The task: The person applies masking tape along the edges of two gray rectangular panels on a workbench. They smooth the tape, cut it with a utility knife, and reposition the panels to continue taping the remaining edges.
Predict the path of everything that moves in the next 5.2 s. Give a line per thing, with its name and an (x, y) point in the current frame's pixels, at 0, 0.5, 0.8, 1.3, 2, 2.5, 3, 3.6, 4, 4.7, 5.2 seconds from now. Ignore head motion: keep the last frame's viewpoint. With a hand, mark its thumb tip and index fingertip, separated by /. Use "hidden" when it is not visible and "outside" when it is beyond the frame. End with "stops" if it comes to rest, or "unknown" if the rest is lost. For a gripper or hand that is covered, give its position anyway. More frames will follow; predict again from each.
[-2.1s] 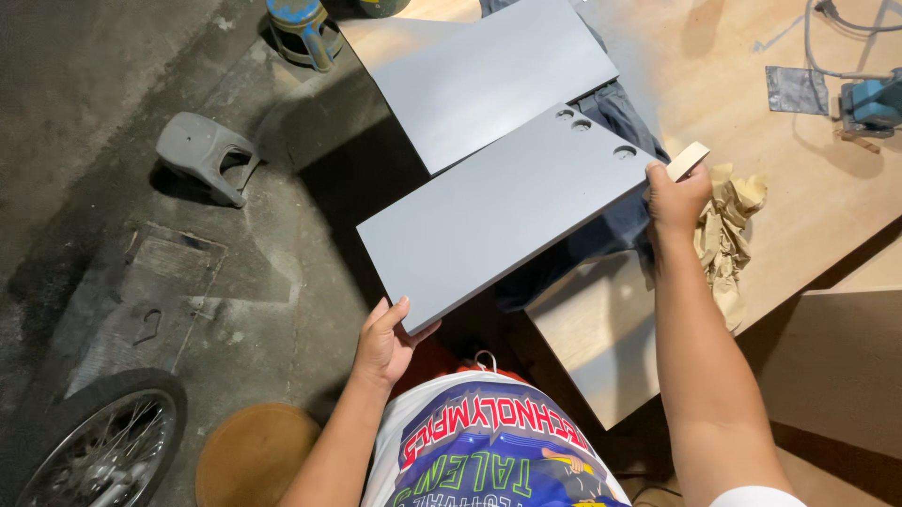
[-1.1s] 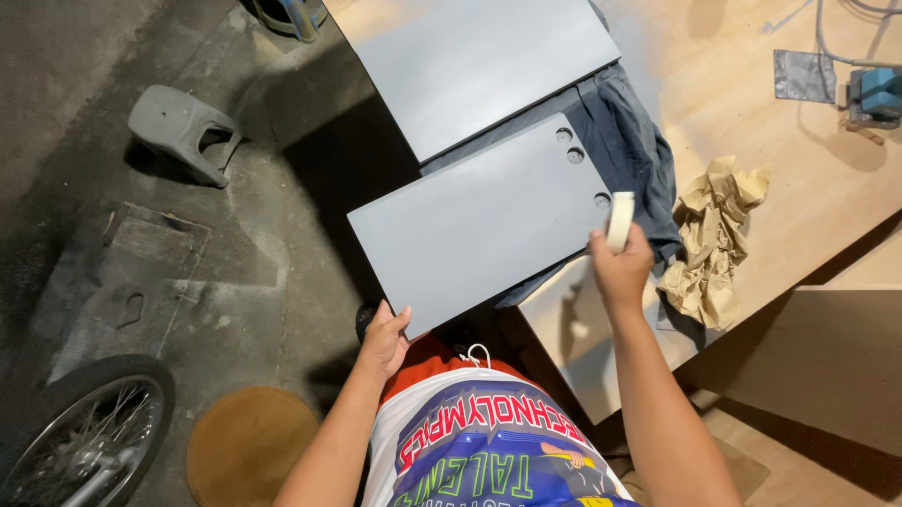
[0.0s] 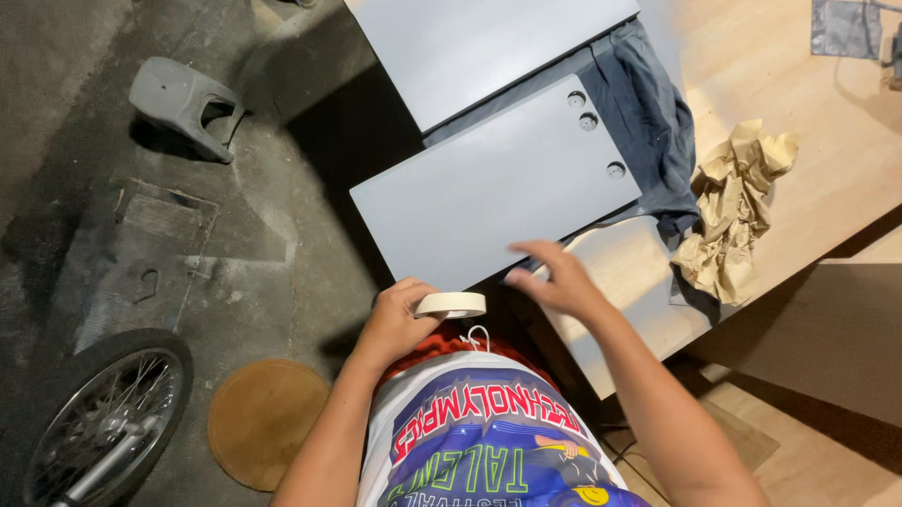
roll of masking tape: (451, 306) (415, 295) (426, 304) (444, 331) (503, 302) (481, 304) (471, 315) (496, 287) (616, 223) (692, 211) (695, 191)
left hand: (439, 314)/(446, 302) (403, 310)/(407, 294) (415, 313)/(416, 299) (430, 344)/(436, 325) (465, 313)/(460, 297) (427, 309)/(424, 304) (422, 317)/(422, 314) (425, 299)/(427, 293) (432, 284)/(436, 284) (395, 286)/(396, 284) (394, 291)/(397, 290)
right hand: (512, 281)/(512, 251) (468, 352)/(467, 348) (555, 250)/(574, 231) (466, 352)/(463, 306) (516, 324)/(503, 307) (491, 301)/(472, 274) (495, 299)/(474, 299) (504, 307)/(515, 301) (628, 233)/(626, 215) (688, 192)/(672, 199) (664, 190)/(661, 186)

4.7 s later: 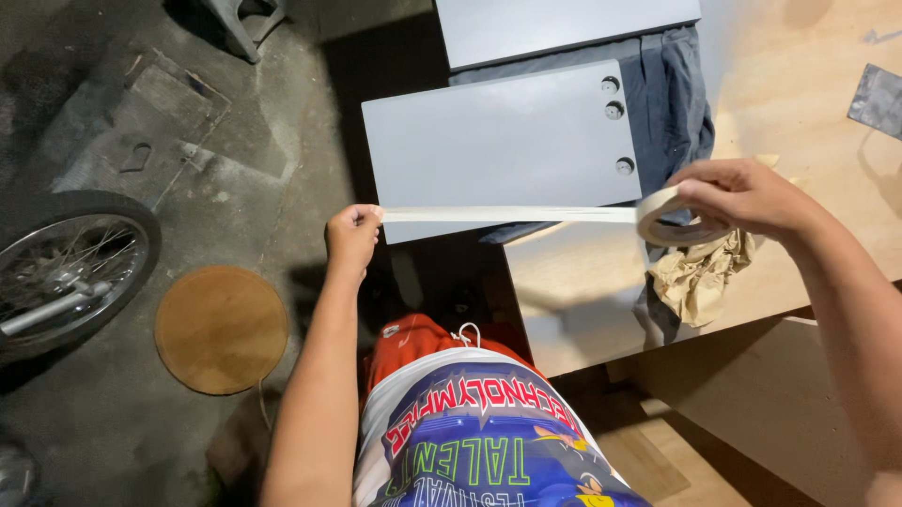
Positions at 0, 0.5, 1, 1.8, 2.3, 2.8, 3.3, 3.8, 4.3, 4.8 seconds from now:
roll of masking tape: (685, 214) (694, 201) (701, 182) (686, 192) (683, 191) (680, 192) (678, 191) (678, 190) (680, 190) (703, 195)
left hand: (380, 210)/(382, 210) (378, 217)/(381, 218) (374, 226)/(377, 226) (395, 227)/(390, 225) (391, 230)/(386, 227) (390, 231)/(384, 226) (390, 233)/(384, 229) (391, 232)/(384, 229) (391, 233)/(385, 230) (370, 237)/(367, 233)
right hand: (687, 190)/(670, 198) (666, 190)/(664, 189) (664, 190)/(680, 178) (663, 186)/(660, 182) (656, 184)/(657, 179) (651, 188)/(653, 181) (649, 187)/(653, 181) (648, 188)/(653, 183) (650, 189)/(655, 183) (662, 185)/(662, 185)

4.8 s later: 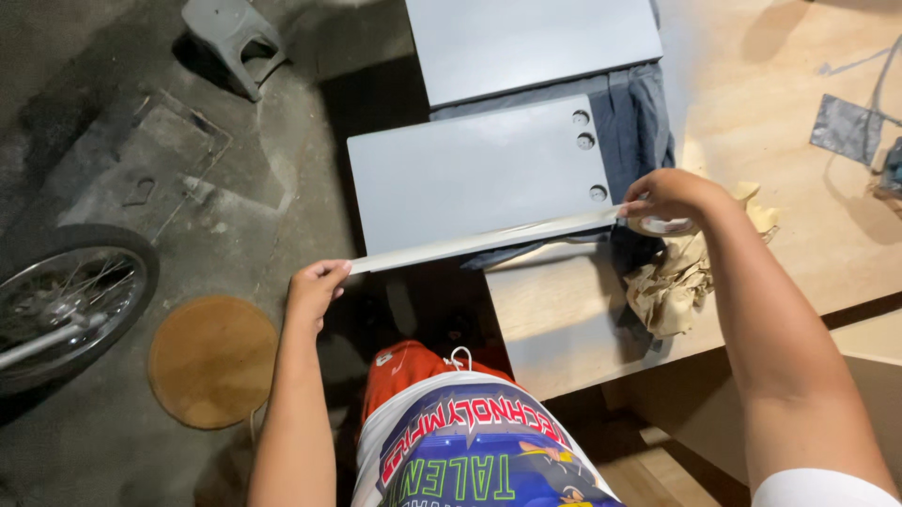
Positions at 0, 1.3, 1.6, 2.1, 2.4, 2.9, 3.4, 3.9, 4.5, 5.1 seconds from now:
gray panel with three round holes: (479, 180) (506, 160) stops
roll of masking tape: (662, 218) (663, 211) (679, 209) (641, 249) (732, 248) (704, 210) (694, 198) (682, 217) (695, 207) (688, 204)
crumpled brown paper: (684, 272) (684, 272) (684, 272) (693, 255) (770, 231) (782, 213) stops
left hand: (349, 264)/(347, 261) (414, 217)/(410, 220) (393, 221)/(390, 223) (354, 232)/(351, 233) (416, 239)/(416, 242) (396, 242)/(394, 243) (404, 244)/(401, 243) (387, 248)/(385, 247) (405, 239)/(402, 237) (403, 243)/(397, 238)
right hand: (624, 209)/(626, 209) (634, 191)/(639, 189) (648, 184)/(650, 184) (627, 223)/(630, 222) (690, 232)/(696, 240) (657, 205)/(656, 197) (653, 198)/(648, 192) (638, 210)/(640, 212) (648, 197)/(654, 194) (645, 192)/(646, 187)

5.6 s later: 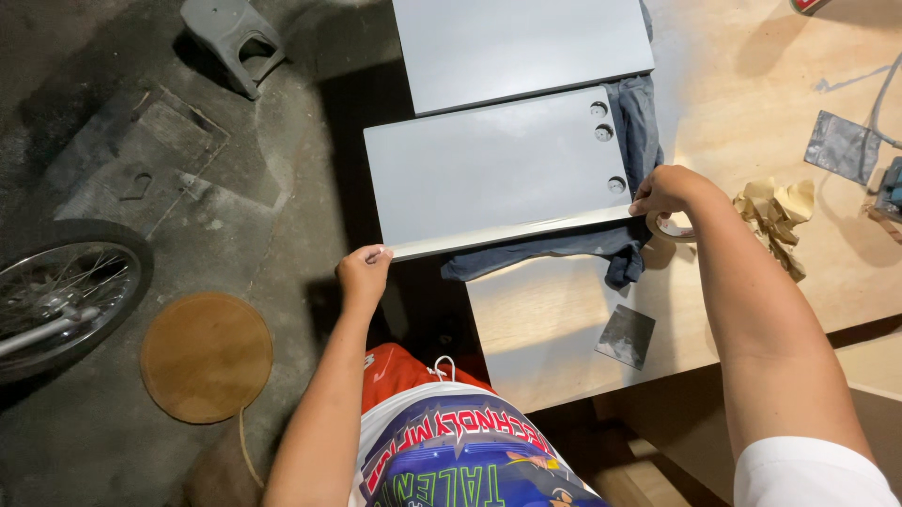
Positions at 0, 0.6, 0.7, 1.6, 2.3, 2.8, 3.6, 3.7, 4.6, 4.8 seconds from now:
roll of masking tape: (676, 223) (676, 223) (674, 224) (493, 293) (531, 282) (574, 267) (677, 223) (667, 225) (692, 205) (684, 209)
left hand: (387, 252)/(382, 245) (383, 253)/(379, 246) (381, 252)/(378, 246) (399, 287)/(404, 273) (415, 300)/(419, 303) (413, 277)/(415, 282) (391, 255)/(391, 261) (388, 250)/(388, 258) (386, 249)/(390, 250) (386, 246)/(390, 244)
right hand: (633, 210)/(637, 206) (632, 214)/(638, 210) (632, 213)/(639, 210) (465, 295)/(465, 290) (503, 295)/(498, 281) (564, 276)/(582, 279) (641, 225)/(687, 220) (638, 217)/(675, 221) (652, 206)/(671, 198) (645, 208)/(658, 198)

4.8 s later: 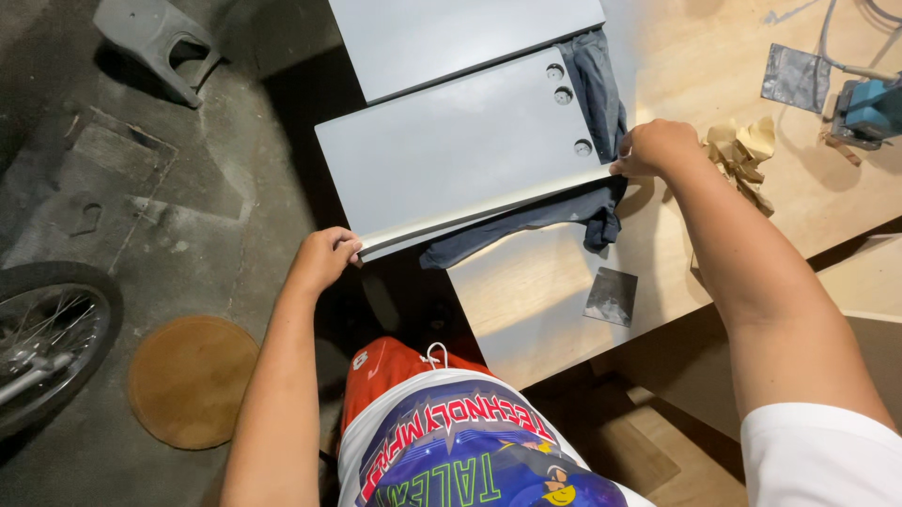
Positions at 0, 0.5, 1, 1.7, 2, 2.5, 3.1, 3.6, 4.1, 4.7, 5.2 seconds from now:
roll of masking tape: (648, 162) (639, 160) (642, 160) (664, 144) (664, 146) (639, 162) stops
left hand: (356, 244)/(360, 241) (355, 253)/(347, 242) (351, 251)/(354, 252) (352, 254)/(354, 256) (352, 253)/(354, 255) (355, 253)/(355, 254) (357, 257)/(356, 262) (359, 259)/(357, 266) stops
right hand: (611, 166)/(623, 153) (603, 168)/(615, 154) (613, 170)/(604, 161) (602, 162)/(602, 157) (600, 164)/(604, 156) (604, 164)/(608, 158) (597, 174)/(608, 155) (599, 176)/(609, 159) stops

